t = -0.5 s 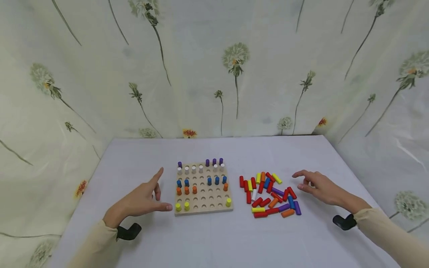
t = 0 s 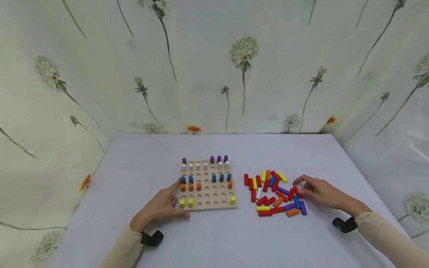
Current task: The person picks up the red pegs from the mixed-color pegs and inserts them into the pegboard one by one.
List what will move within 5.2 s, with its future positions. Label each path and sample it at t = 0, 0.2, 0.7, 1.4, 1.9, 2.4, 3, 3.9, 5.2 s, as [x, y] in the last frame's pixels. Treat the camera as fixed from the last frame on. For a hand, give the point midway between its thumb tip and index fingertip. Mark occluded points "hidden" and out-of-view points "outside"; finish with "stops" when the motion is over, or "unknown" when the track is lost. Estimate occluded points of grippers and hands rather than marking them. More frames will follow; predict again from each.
red peg: [298, 192] [297, 191] [301, 189] [285, 171] [237, 163] [197, 177] [184, 188] [183, 194] [184, 194]
right hand: [300, 186] [301, 187] [302, 188] [289, 165] [247, 159] [207, 171] [193, 185] [191, 189] [206, 177]

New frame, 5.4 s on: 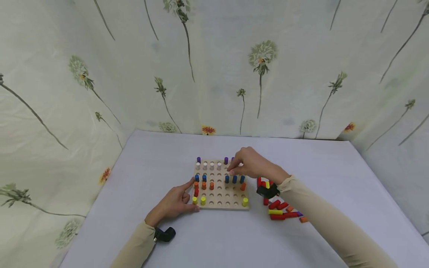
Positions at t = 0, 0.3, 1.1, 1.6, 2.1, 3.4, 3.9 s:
red peg: [259, 182] [259, 182] [258, 181] [258, 180] [257, 178] [226, 174] [212, 182]
right hand: [236, 171] [260, 171] [259, 180] [259, 181] [260, 173] [235, 168] [221, 177]

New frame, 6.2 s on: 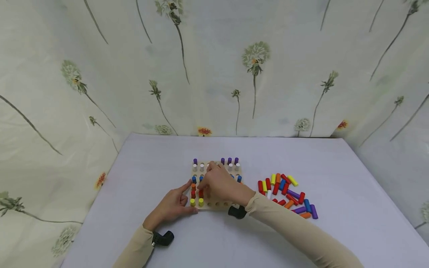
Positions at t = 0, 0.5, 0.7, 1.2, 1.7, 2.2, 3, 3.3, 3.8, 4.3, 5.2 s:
red peg: [260, 187] [260, 187] [260, 187] [262, 188] [260, 185] [259, 184] [249, 176] [248, 174] [231, 180] [214, 191] [209, 195]
right hand: [210, 189] [239, 174] [251, 176] [264, 182] [265, 185] [261, 180] [253, 169] [252, 169] [237, 173] [222, 185] [217, 188]

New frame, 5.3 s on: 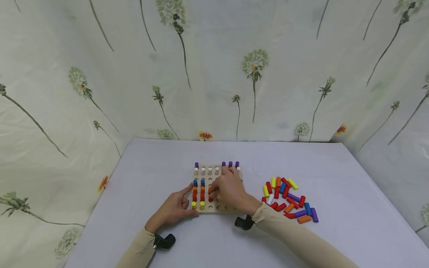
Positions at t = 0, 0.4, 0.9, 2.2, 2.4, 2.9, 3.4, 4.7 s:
red peg: [264, 200] [264, 200] [264, 200] [264, 200] [264, 200] [264, 201] [264, 201] [238, 183]
right hand: [218, 191] [217, 192] [214, 196] [264, 193] [266, 197] [266, 202] [267, 200] [247, 177]

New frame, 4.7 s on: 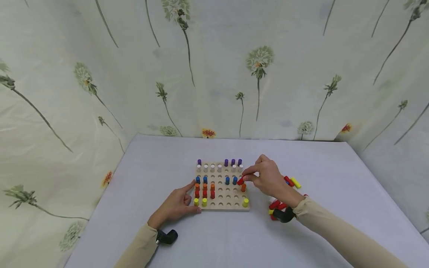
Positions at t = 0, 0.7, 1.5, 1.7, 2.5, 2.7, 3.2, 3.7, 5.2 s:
red peg: [241, 181] [223, 189] [220, 195] stops
red peg: [271, 184] [271, 184] [271, 184] [271, 184] [271, 184] [271, 184] [271, 184] [271, 184] [262, 183]
right hand: [250, 175] [232, 183] [224, 191] [226, 192] [246, 176] [260, 170] [274, 177] [275, 186] [269, 179]

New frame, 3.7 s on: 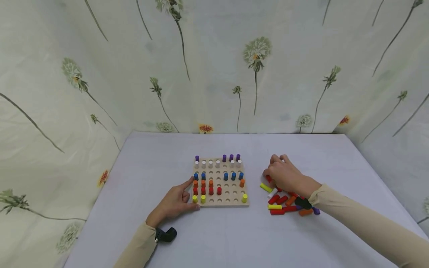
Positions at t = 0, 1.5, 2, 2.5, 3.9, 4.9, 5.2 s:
red peg: [269, 179] [261, 179] [250, 183] [236, 185] [227, 192] stops
right hand: [274, 181] [268, 174] [257, 178] [244, 180] [230, 189] [273, 179] [283, 182]

